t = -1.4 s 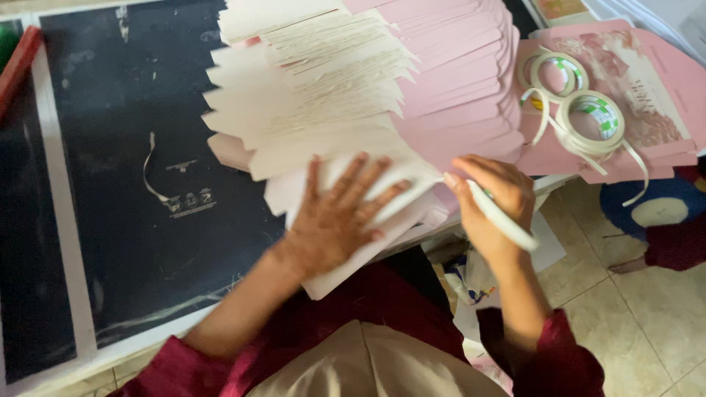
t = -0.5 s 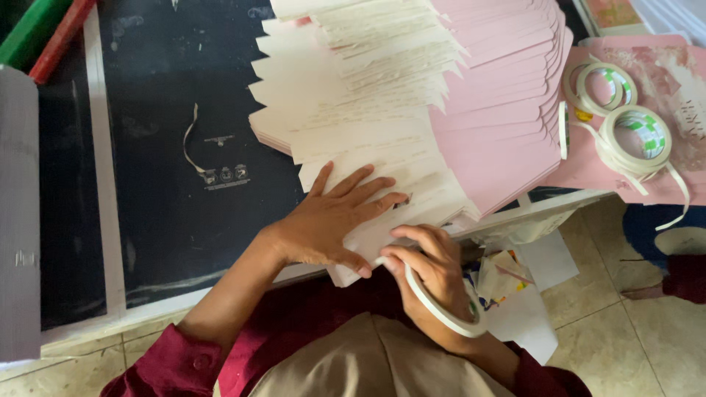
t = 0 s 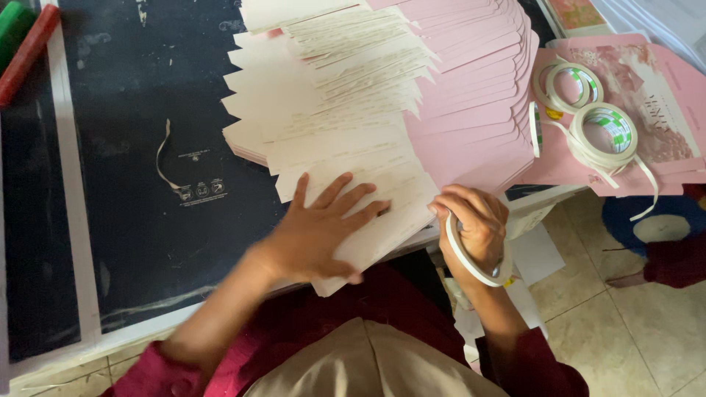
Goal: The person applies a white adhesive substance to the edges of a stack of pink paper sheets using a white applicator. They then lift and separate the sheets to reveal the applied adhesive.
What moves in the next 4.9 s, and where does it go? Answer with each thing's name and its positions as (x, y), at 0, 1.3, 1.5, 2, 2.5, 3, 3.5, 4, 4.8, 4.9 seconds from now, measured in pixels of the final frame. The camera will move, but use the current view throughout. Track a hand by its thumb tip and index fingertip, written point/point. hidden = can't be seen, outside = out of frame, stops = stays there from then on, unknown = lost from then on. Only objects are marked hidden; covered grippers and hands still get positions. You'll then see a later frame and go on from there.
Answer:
thin white tape roll: (477, 251) (464, 272) (480, 249) (507, 240) (430, 290) (473, 267) (493, 253) (520, 221) (432, 296) (463, 277)
left hand: (371, 295)/(388, 208) (351, 295)/(384, 214) (352, 294)/(385, 215) (395, 246)/(414, 201) (391, 218)/(417, 204) (355, 299)/(385, 208) (423, 287)/(424, 185) (399, 236)/(412, 193) (357, 298)/(388, 206) (356, 299)/(390, 208)
right hand: (439, 209)/(436, 209) (414, 229)/(413, 229) (443, 206)/(440, 206) (463, 193)/(467, 179) (376, 278)/(364, 280) (430, 224)/(425, 224) (451, 215)/(455, 202) (462, 191)/(459, 186) (376, 262)/(374, 257) (402, 244)/(402, 244)

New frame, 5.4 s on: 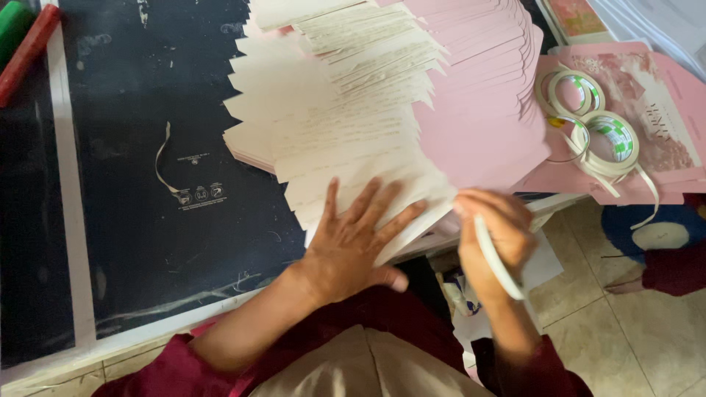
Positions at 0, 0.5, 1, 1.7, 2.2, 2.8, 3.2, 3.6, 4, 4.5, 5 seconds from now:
thin white tape roll: (499, 259) (475, 286) (434, 308) (517, 244) (512, 264) (506, 258) (473, 230) (411, 284) (389, 291) (483, 222) (468, 231)
left hand: (410, 295)/(424, 211) (414, 229)/(427, 201) (358, 306)/(385, 217) (399, 258)/(419, 207) (409, 260)/(433, 199) (397, 206)/(416, 178) (395, 198)/(415, 168) (312, 215)/(311, 182) (340, 272)/(308, 186) (342, 276)/(330, 181) (339, 275)/(341, 186)
right hand: (467, 205)/(459, 205) (431, 236)/(429, 239) (384, 270)/(380, 266) (464, 204)/(468, 194) (463, 214)/(462, 216) (454, 224)/(468, 200) (414, 208)/(480, 157) (348, 278)/(339, 277) (341, 271)/(335, 269) (433, 210)/(432, 211) (435, 203)/(432, 208)

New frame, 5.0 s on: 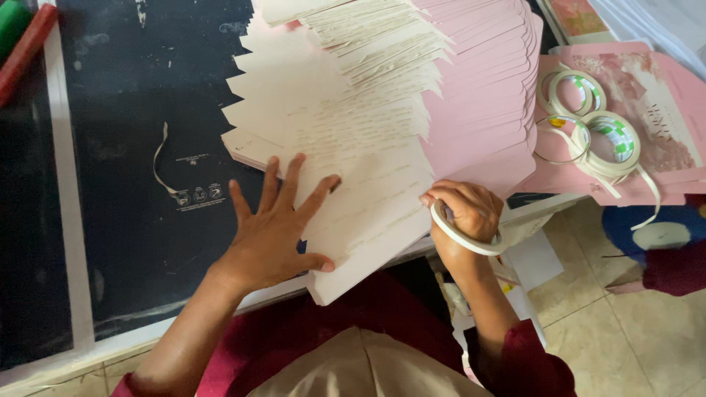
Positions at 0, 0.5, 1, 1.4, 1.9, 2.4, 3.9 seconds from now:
thin white tape roll: (464, 228) (481, 225) (415, 227) (466, 259) (533, 283) (388, 307) (474, 244)
left hand: (335, 273)/(336, 184) (400, 234)/(415, 202) (350, 225)/(346, 171) (343, 305)/(299, 214) (346, 308)/(328, 248) (303, 272)/(291, 198) (391, 240)/(404, 205)
right hand: (432, 200)/(428, 206) (443, 194)/(444, 191) (369, 198)/(406, 157) (427, 218)/(445, 193) (485, 234)/(490, 218) (332, 306)/(317, 296) (423, 204)/(421, 201)

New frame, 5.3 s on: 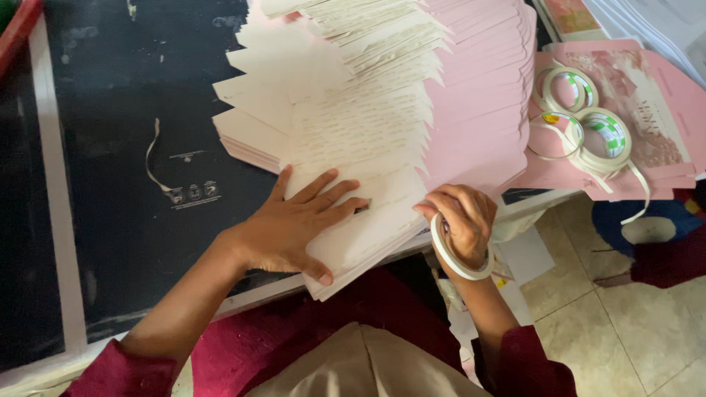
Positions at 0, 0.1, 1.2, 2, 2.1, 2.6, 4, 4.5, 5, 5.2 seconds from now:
thin white tape roll: (461, 247) (469, 250) (404, 296) (469, 251) (476, 252) (467, 266) (489, 247) (498, 225) (541, 262) (525, 267)
left hand: (338, 294)/(367, 206) (376, 299)/(393, 206) (333, 241)/(381, 207) (342, 299)/(367, 205) (392, 288)/(403, 202) (394, 232)/(408, 203) (413, 256)/(416, 182) (386, 239)/(402, 194) (355, 219)/(385, 152) (301, 228)/(333, 164)
right hand: (414, 208)/(427, 204) (430, 202)/(432, 209) (347, 289)/(336, 293) (424, 212)/(423, 214) (436, 205)/(432, 203) (415, 215)/(414, 215) (455, 194)/(457, 193) (450, 190)/(452, 181) (501, 207)/(489, 207) (486, 216)/(477, 219)

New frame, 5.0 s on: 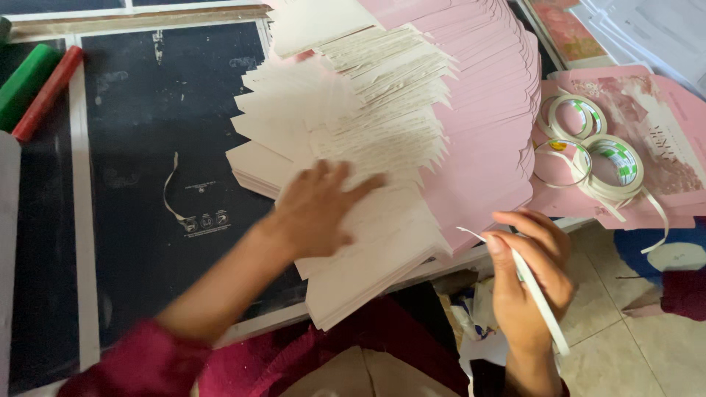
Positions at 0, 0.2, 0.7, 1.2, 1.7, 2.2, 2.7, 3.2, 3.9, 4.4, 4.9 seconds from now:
thin white tape roll: (539, 300) (526, 304) (444, 311) (405, 346) (480, 278) (458, 280) (485, 273) (582, 211) (582, 163) stops
left hand: (358, 248)/(387, 183) (305, 257)/(337, 195) (319, 269)/(351, 209) (338, 328)/(352, 226) (338, 329)/(356, 230) (382, 267)/(402, 221) (375, 249)/(408, 228) (379, 267)/(406, 210) (333, 211)/(318, 152) stops
right hand: (498, 242)/(487, 241) (485, 250)/(478, 252) (387, 303)/(375, 296) (347, 320)/(352, 287) (427, 242)/(426, 244) (448, 223)/(447, 210) (441, 227)/(434, 222) (561, 165)/(535, 216) (573, 74)/(601, 89) (363, 30)/(366, 5) outside

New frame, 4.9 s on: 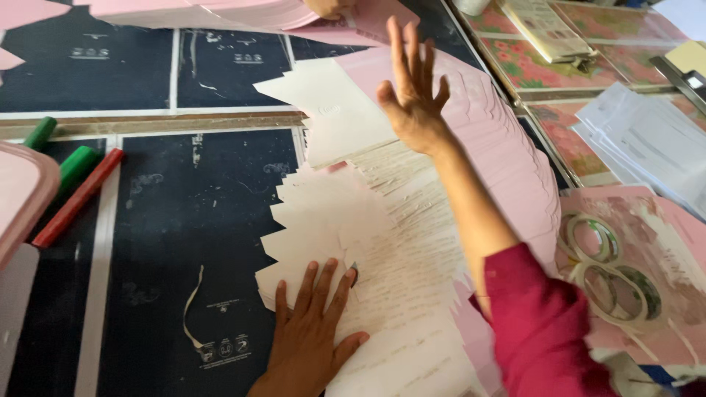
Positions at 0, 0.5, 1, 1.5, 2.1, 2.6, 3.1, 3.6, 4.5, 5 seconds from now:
stack of pink and white paper sheets: (425, 243) (425, 243) (427, 233) (433, 184) (418, 153) (423, 153) (411, 200) (403, 216) (389, 316) (420, 341)
left hand: (368, 337)/(353, 278) (330, 305)/(312, 260) (301, 241)/(263, 193) (360, 161)/(347, 129) (344, 110)/(353, 129) (398, 131)/(393, 115) (341, 247)/(327, 191) (241, 325)/(237, 205) (228, 384)/(277, 377) outside/(298, 385)
right hand: (382, 113)/(389, 61) (362, 353)/(350, 271) outside/(358, 385) (431, 256)/(410, 226) (427, 161)/(431, 126) (513, 142)/(526, 122) (616, 217)/(613, 191) (624, 253)/(617, 205) (650, 304)/(596, 215) outside/(594, 335)

